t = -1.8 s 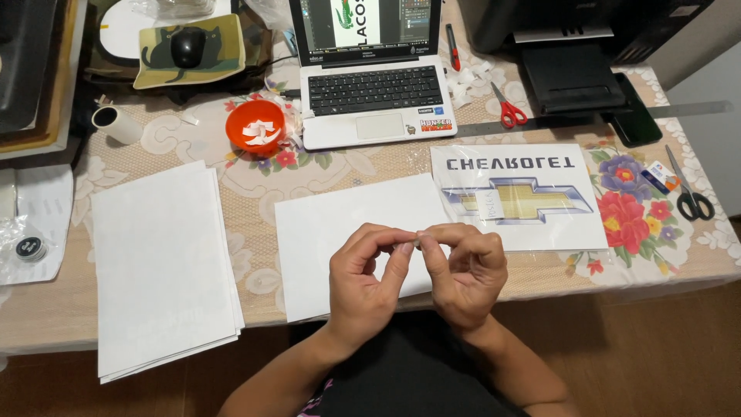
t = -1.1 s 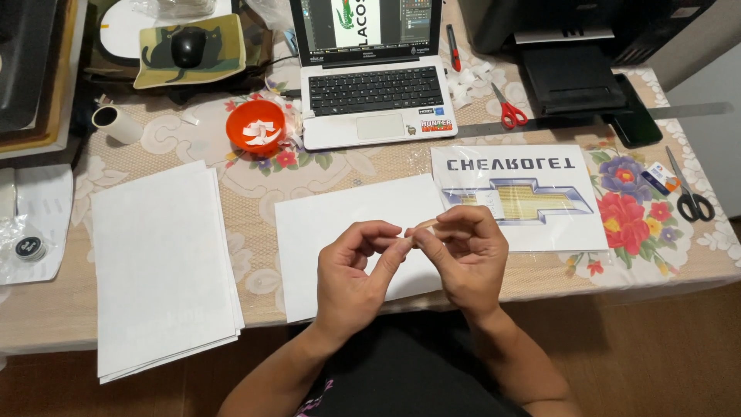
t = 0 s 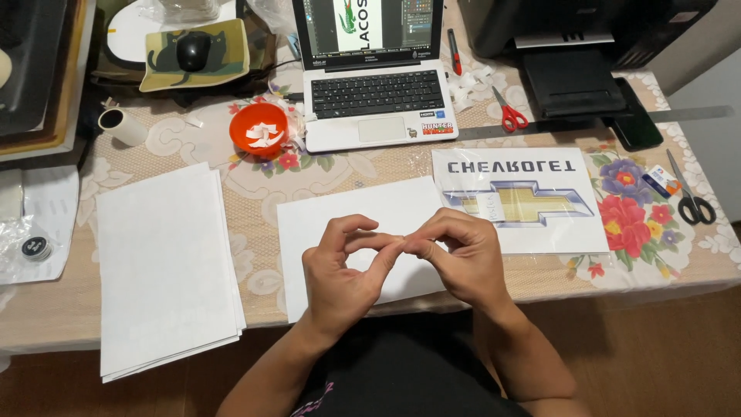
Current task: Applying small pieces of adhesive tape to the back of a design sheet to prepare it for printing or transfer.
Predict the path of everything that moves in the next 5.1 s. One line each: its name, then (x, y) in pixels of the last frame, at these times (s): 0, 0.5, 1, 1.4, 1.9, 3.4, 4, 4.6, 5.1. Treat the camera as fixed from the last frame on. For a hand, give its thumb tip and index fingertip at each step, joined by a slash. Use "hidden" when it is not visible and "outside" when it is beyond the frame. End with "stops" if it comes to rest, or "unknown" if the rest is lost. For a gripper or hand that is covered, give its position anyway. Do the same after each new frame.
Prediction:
left hand: (401, 244)/(378, 229) (389, 243)/(365, 216) (403, 270)/(388, 230) (401, 253)/(408, 279) (400, 252)/(395, 283) (381, 245)/(386, 262) (392, 258)/(396, 276) (397, 248)/(401, 265) (392, 255)/(394, 268)
right hand: (401, 243)/(407, 243) (412, 232)/(414, 248) (417, 232)/(416, 251) (415, 240)/(412, 259) (397, 265)/(402, 262) (442, 217)/(418, 247) (411, 237)/(403, 267) (426, 223)/(404, 254) (399, 240)/(397, 250)

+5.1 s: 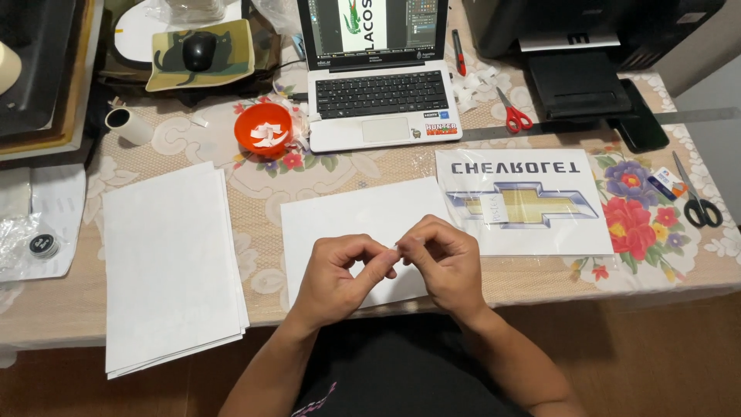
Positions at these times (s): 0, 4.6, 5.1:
left hand: (395, 254)/(397, 267) (293, 341)/(295, 364) (287, 311)/(286, 331)

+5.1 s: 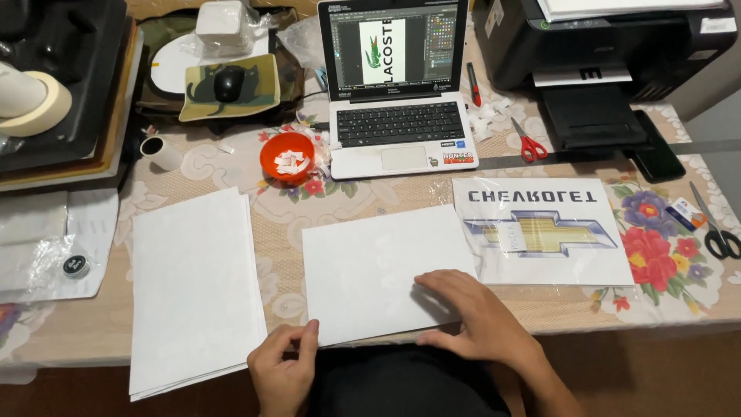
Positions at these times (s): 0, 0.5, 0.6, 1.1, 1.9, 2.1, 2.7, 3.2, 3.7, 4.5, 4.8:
white design sheet: (390, 273) (384, 265) (384, 265) (385, 254) (299, 246) (304, 247) (278, 263) (282, 262) (287, 261) (281, 246) (289, 245)
left hand: (313, 324)/(313, 345) (323, 303)/(292, 280) (321, 300)/(290, 277) (392, 358)/(386, 348) (395, 282)/(402, 265) (401, 285)/(389, 251) (408, 291)/(389, 255) (407, 293)/(387, 257) (395, 283)/(379, 253) (370, 272)/(359, 246) (375, 277)/(366, 253)
right hand: (418, 341)/(416, 280) (456, 289)/(474, 251) (462, 284)/(476, 248) (459, 272)/(471, 221) (438, 279)/(467, 243) (424, 291)/(435, 256) (423, 292)/(426, 248) (426, 276)/(430, 257) (427, 273)/(435, 274) (412, 277)/(413, 267) (414, 276)/(409, 275)

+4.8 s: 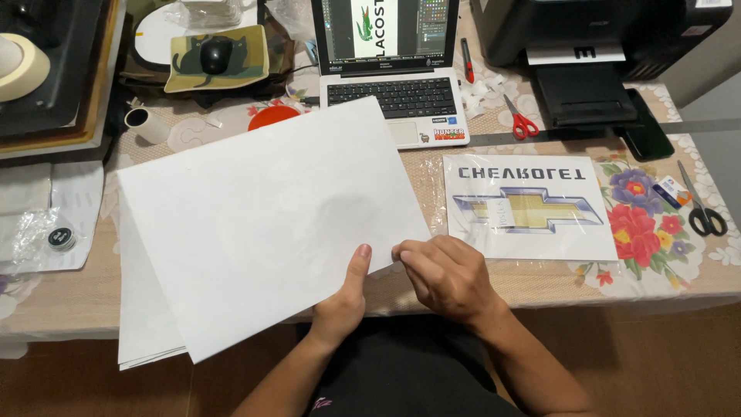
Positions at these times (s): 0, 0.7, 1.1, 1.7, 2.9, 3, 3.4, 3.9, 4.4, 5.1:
white design sheet: (278, 222) (304, 224) (333, 230) (345, 228) (358, 237) stops
small curled strip of white tape: (395, 256) (402, 264) (415, 273) (430, 275) (429, 262) (430, 262) (411, 257) (385, 233) stops
left hand: (364, 257)/(356, 233) (361, 256)/(352, 232) (372, 252)/(371, 236) (362, 256)/(377, 248) (310, 163)/(310, 154) (313, 158)/(313, 154) (326, 169)/(328, 165) (372, 240)/(382, 232) (377, 243)/(389, 236) (382, 248)/(389, 243)
right hand: (401, 255)/(395, 254) (413, 292)/(415, 296) (402, 271)/(427, 288) (418, 277)/(464, 285) (428, 260)/(461, 232) (429, 261)/(462, 233) (415, 257)/(450, 220) (391, 244)/(430, 204) (393, 244)/(436, 205) (396, 246)/(442, 209)

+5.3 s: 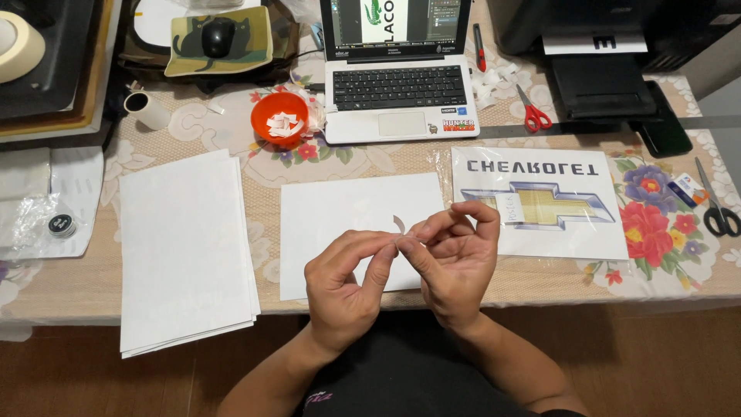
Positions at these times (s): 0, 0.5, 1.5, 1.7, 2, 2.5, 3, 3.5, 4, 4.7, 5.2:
small curled strip of white tape: (399, 228) (402, 230) (407, 238) (410, 239) (409, 240) (410, 238) (415, 250) stops
left hand: (393, 248)/(397, 242) (396, 249)/(401, 243) (398, 260)/(408, 252) (399, 262)/(410, 254) (403, 268)/(409, 259) (410, 274)/(408, 254) (396, 257)/(408, 255) (389, 254)/(402, 260) (392, 255)/(400, 257) (409, 255)/(413, 258) (407, 262)/(410, 266)
right hand: (403, 243)/(456, 210) (408, 246)/(463, 216) (407, 258)/(461, 215) (407, 259)/(460, 215) (405, 262)/(459, 217) (403, 257)/(458, 215) (402, 267)/(456, 213) (407, 262)/(471, 237) (405, 258)/(462, 226) (428, 242)/(451, 232) (424, 252)/(418, 242)

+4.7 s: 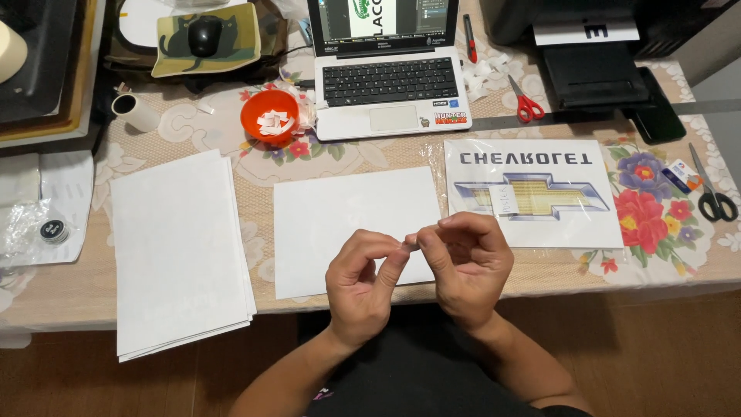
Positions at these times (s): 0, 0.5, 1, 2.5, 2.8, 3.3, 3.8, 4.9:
small curled strip of white tape: (412, 241) (410, 245) (411, 240) (417, 248) (419, 246) (420, 238) (415, 256) (246, 92)
left hand: (401, 251)/(405, 254) (399, 258)/(402, 262) (398, 256)/(401, 260) (417, 275)/(412, 253) (415, 258)/(416, 256) (410, 256)/(411, 259) (410, 266)/(408, 270) (241, 101)/(246, 96)
right hand: (420, 237)/(442, 226) (415, 247)/(409, 237) (429, 226)/(405, 241) (423, 224)/(424, 245) (427, 221)/(424, 249) (407, 246)/(414, 256) (418, 236)/(421, 250) (463, 255)/(459, 267)

